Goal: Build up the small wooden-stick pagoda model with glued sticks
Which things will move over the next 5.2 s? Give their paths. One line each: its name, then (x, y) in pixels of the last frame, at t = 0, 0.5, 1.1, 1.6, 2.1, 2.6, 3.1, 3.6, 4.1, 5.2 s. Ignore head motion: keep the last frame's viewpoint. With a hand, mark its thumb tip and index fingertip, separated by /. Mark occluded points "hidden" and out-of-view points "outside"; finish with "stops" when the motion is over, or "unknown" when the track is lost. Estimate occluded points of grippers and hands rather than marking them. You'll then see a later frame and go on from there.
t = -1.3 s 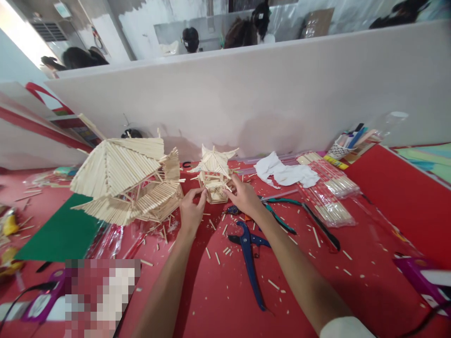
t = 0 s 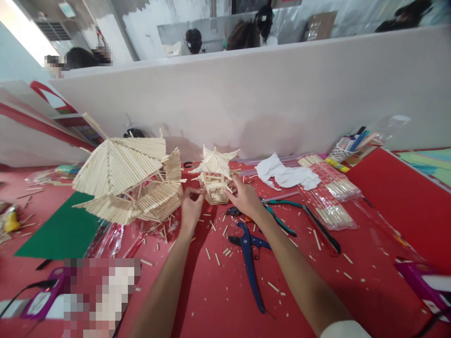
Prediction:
left hand: (204, 191)/(199, 194) (198, 196)/(202, 193) (203, 192)/(203, 191) (206, 193)/(205, 192) (206, 194)/(208, 195) (207, 193)/(206, 193) (207, 192)/(206, 193) (207, 192)/(208, 195) stops

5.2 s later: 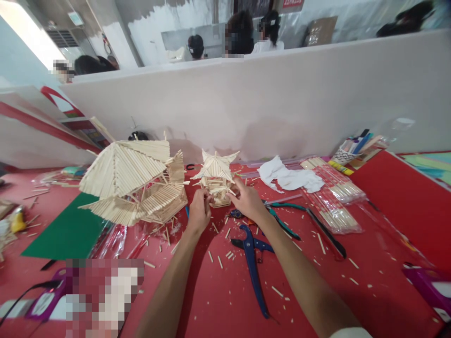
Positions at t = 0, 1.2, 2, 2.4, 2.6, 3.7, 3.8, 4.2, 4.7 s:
left hand: (209, 196)/(210, 199) (203, 195)/(204, 191) (206, 197)/(212, 197) (205, 195)/(210, 193) (206, 194)/(209, 191) (202, 198)/(203, 197) (202, 198)/(204, 197) (204, 198)/(202, 204) (206, 205)/(210, 205)

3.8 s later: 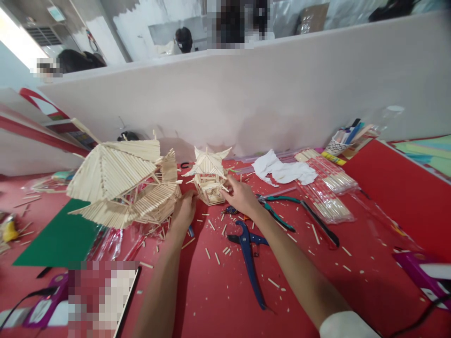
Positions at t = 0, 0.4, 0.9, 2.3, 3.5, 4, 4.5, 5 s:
small wooden-stick pagoda: (209, 176) (210, 176) (210, 176) (219, 169) stops
blue hot glue gun: (235, 209) (235, 209) (235, 209) (235, 209) (235, 209) (235, 209) (235, 209) (246, 208)
left hand: (197, 196)/(199, 196) (199, 196)/(197, 203) (201, 203)/(206, 203) (207, 203)/(206, 202) (214, 253)/(222, 256) (216, 248)/(218, 250) (207, 189)/(206, 191) (210, 188)/(205, 198)
right hand: (221, 191)/(221, 179) (222, 191)/(221, 180) (221, 192)/(220, 180) (234, 184)/(232, 174) (235, 190)/(247, 200) (237, 190)/(250, 199) (244, 199)/(257, 206) (252, 221)/(265, 219)

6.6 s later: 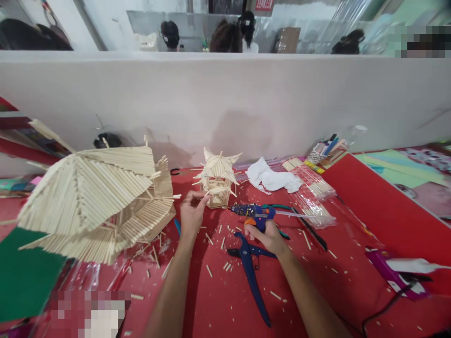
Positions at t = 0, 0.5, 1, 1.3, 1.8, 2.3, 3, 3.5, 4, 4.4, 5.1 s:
blue hot glue gun: (256, 214) (256, 211) (255, 212) (258, 211) (269, 213) (267, 214) (254, 224) (255, 225) (256, 225) stops
left hand: (208, 196)/(204, 197) (208, 195)/(201, 199) (201, 197)/(195, 202) (207, 199)/(203, 202) (212, 202)/(206, 205) (219, 206)/(215, 208) (222, 209)/(224, 209) (222, 209)/(224, 207) stops
right hand: (246, 223)/(248, 234) (245, 221)/(245, 231) (245, 217)/(245, 225) (250, 216)/(245, 218) (258, 217)/(252, 218) (255, 218)/(250, 221) (247, 226)/(251, 229) (247, 226)/(251, 230) (248, 225)/(253, 231) stops

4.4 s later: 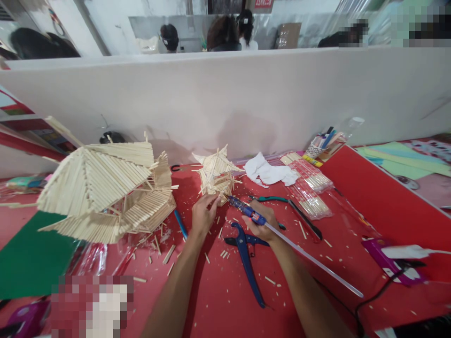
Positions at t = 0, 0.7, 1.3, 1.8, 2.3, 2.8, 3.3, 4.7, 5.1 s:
blue hot glue gun: (249, 212) (252, 212) (250, 209) (245, 202) (240, 203) stops
left hand: (219, 199)/(222, 197) (217, 198)/(220, 197) (208, 195)/(208, 195) (205, 199)/(206, 203) (208, 210)/(206, 213) (224, 229)/(220, 234) (231, 259)/(226, 253) (208, 236)/(206, 235) (200, 231)/(200, 232)
right hand: (243, 216)/(247, 219) (245, 213)/(249, 217) (245, 218)/(242, 214) (244, 213)/(249, 211) (243, 214)/(246, 209) (225, 232)/(220, 229) (237, 221)/(231, 225) (228, 229)/(222, 233) (214, 241)/(211, 239)

